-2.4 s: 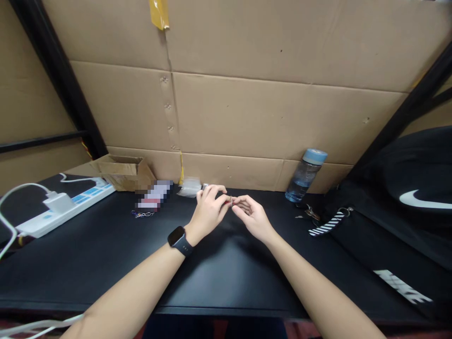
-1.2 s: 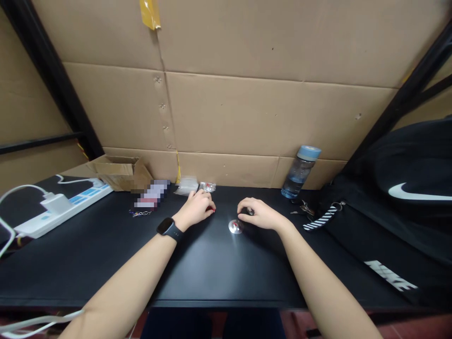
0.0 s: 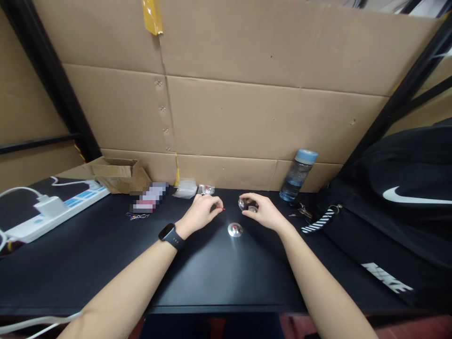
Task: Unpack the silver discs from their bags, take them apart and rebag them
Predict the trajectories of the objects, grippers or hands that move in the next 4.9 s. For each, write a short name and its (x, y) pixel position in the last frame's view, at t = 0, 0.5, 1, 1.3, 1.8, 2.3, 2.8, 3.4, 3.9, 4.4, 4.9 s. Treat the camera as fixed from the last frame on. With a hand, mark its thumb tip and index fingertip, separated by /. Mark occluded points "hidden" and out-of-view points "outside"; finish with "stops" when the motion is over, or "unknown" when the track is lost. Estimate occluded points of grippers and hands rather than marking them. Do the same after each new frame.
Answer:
silver metal disc: (235, 230) (235, 230) (235, 230) (235, 230) (235, 230) (235, 230) (235, 230) (235, 230) (235, 231) (231, 218) (227, 203)
silver metal disc: (243, 203) (228, 203) (229, 203) (229, 203) (225, 210) (234, 212) (237, 218) (237, 218) (237, 219) (241, 213) (231, 202)
small clear plastic bag: hidden hidden hidden hidden hidden hidden (186, 188) (229, 204) (227, 207) (233, 209) (224, 208)
left hand: (222, 209)/(222, 210) (225, 204)/(227, 206) (225, 203)/(226, 204) (226, 204)/(227, 205) (230, 216)/(230, 210) (183, 190)/(185, 184) (183, 193)/(183, 194) (227, 213)/(229, 214) (237, 232)/(238, 232) (230, 214)/(228, 216) (225, 201)/(226, 203)
right hand: (246, 212)/(241, 199) (227, 214)/(228, 196) (226, 212)/(232, 204) (233, 206)/(229, 208) (234, 208)/(233, 211) (239, 208)/(239, 212) (242, 209)/(241, 209) (247, 212)/(240, 211) (242, 217)/(239, 219) (244, 210)/(243, 213) (234, 202)/(233, 203)

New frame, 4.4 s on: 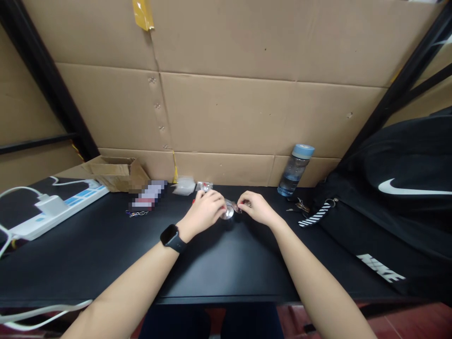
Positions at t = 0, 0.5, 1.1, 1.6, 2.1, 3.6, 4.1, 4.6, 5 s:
silver metal disc: (227, 213) (223, 199) (234, 192) (236, 195) (246, 214) hidden hidden hidden hidden
silver metal disc: (238, 208) (227, 197) (235, 192) (238, 195) (248, 213) hidden hidden hidden hidden
small clear plastic bag: (230, 204) (220, 203) (221, 203) (224, 203) (227, 206) (226, 209) (229, 210) (229, 200) (228, 204)
left hand: (226, 209)/(225, 211) (221, 196)/(222, 198) (214, 204)/(216, 205) (217, 218)/(228, 215) (223, 230)/(236, 224) (221, 238)/(234, 228) (223, 210)/(224, 209) (219, 204)/(220, 200) (217, 207)/(223, 204)
right hand: (240, 205)/(240, 208) (230, 197)/(229, 198) (236, 194)/(237, 184) (237, 203)/(236, 187) (244, 228)/(240, 216) (229, 209)/(229, 202) (236, 211)/(236, 207) (238, 202)/(239, 207) (236, 205)/(240, 212)

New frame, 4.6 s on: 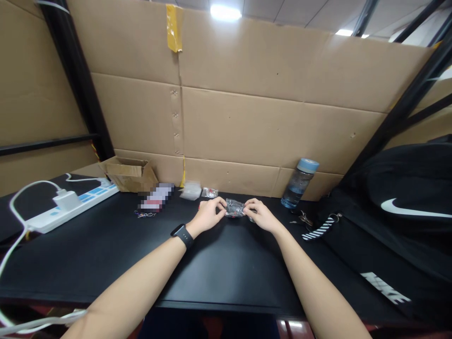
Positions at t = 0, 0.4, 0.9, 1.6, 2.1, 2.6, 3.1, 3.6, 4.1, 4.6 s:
small clear plastic bag: (235, 208) (234, 212) (232, 217) (233, 222) (233, 222) (231, 220) (223, 196) stops
silver metal disc: hidden hidden hidden hidden hidden hidden hidden (254, 219) (255, 213) (253, 206)
small red plastic piece: hidden hidden hidden hidden hidden hidden hidden (211, 213) (224, 209) (229, 208)
left hand: (225, 211)/(226, 207) (223, 214)/(229, 211) (225, 224)/(227, 216) (225, 219)/(227, 217) (227, 221)/(227, 219) (214, 200)/(216, 195) (201, 198)/(204, 197) (212, 215)/(212, 213) (223, 210)/(222, 212) (228, 209)/(227, 210)
right hand: (244, 211)/(244, 216) (241, 214)/(244, 221) (239, 224)/(231, 215) (238, 219)/(237, 215) (237, 227)/(235, 221) (237, 224)/(235, 222) (230, 199)/(227, 198) (242, 213)/(238, 202) (255, 219)/(252, 209) (252, 214)/(250, 203)

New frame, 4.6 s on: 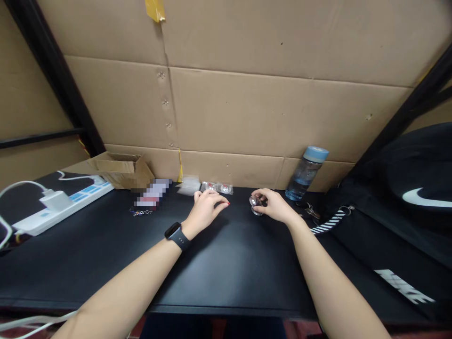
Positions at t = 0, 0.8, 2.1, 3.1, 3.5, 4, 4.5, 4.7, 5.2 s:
silver metal disc: (255, 200) (229, 202) (234, 211) stops
silver metal disc: hidden hidden hidden (257, 208) (257, 207) (256, 203) (231, 202) stops
small red plastic piece: hidden hidden hidden hidden (201, 213) (220, 199) (228, 202) stops
left hand: (228, 204)/(228, 205) (226, 203)/(227, 203) (198, 210)/(201, 207) (199, 214)/(204, 211) (199, 215)/(200, 218) (218, 201)/(216, 202) (226, 202)/(227, 204) stops
right hand: (255, 209)/(252, 197) (230, 207)/(231, 203) (245, 204)/(244, 203) (259, 215)/(254, 205) (259, 214)/(255, 207) (256, 212)/(253, 202) (230, 212)/(232, 197) (227, 213)/(230, 198) (228, 211)/(234, 200)

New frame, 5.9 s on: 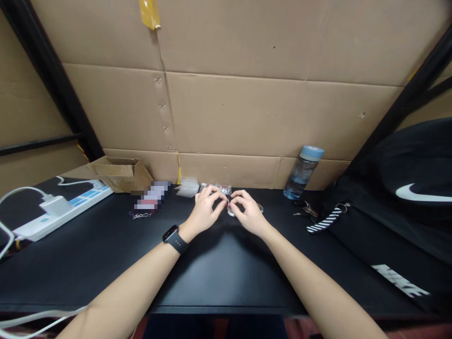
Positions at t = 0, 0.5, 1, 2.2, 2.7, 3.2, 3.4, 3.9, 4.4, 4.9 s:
silver metal disc: (231, 212) (231, 213) (231, 213) (229, 204) (237, 199) (242, 194) (247, 191) (256, 213) (247, 219) hidden
silver metal disc: (229, 202) (230, 212) (222, 214) (227, 204) (236, 199) (240, 194) (245, 191) (254, 215) (244, 221) hidden
small clear plastic bag: hidden hidden hidden hidden hidden (200, 182) (231, 206) (237, 217) (234, 215) (238, 218)
left hand: (225, 201)/(227, 201) (231, 215)/(231, 214) (223, 210)/(222, 212) (224, 202)/(224, 203) (189, 203)/(190, 201) (199, 191)/(204, 187) (226, 212)/(229, 209) (238, 241)/(245, 231) (238, 246)/(248, 233) (235, 248)/(245, 235)
right hand: (231, 205)/(230, 210) (233, 209)/(233, 214) (236, 211)/(233, 212) (231, 205)/(227, 197) (242, 204)/(236, 192) (241, 202)/(240, 188) (245, 199)/(243, 186) (257, 224)/(251, 215) (252, 228)/(245, 221) (238, 214)/(236, 205)

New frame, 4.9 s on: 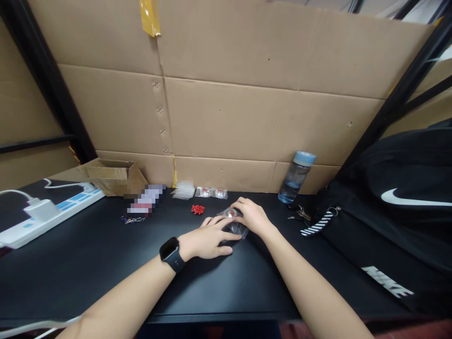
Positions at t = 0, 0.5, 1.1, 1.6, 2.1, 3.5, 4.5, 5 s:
small clear plastic bag: (234, 222) (233, 222) (230, 211) (229, 216) (228, 218) (236, 193) hidden hidden
silver metal disc: hidden hidden hidden hidden hidden hidden (234, 199) (222, 203)
small red plastic piece: hidden hidden hidden hidden hidden (198, 210) (212, 200) (219, 203)
left hand: (231, 253)/(241, 240) (222, 223)/(230, 213) (220, 213)/(223, 211) (223, 222)/(224, 216) (220, 218)/(222, 210) (197, 211)/(200, 209) (211, 200)/(211, 200) (220, 205)/(222, 205)
right hand: (234, 218)/(231, 209) (240, 223)/(234, 217) (236, 212)/(238, 218) (237, 222)/(228, 211) (234, 215)/(229, 209) (241, 205)/(239, 198) (236, 208)/(234, 195) (223, 214)/(223, 201)

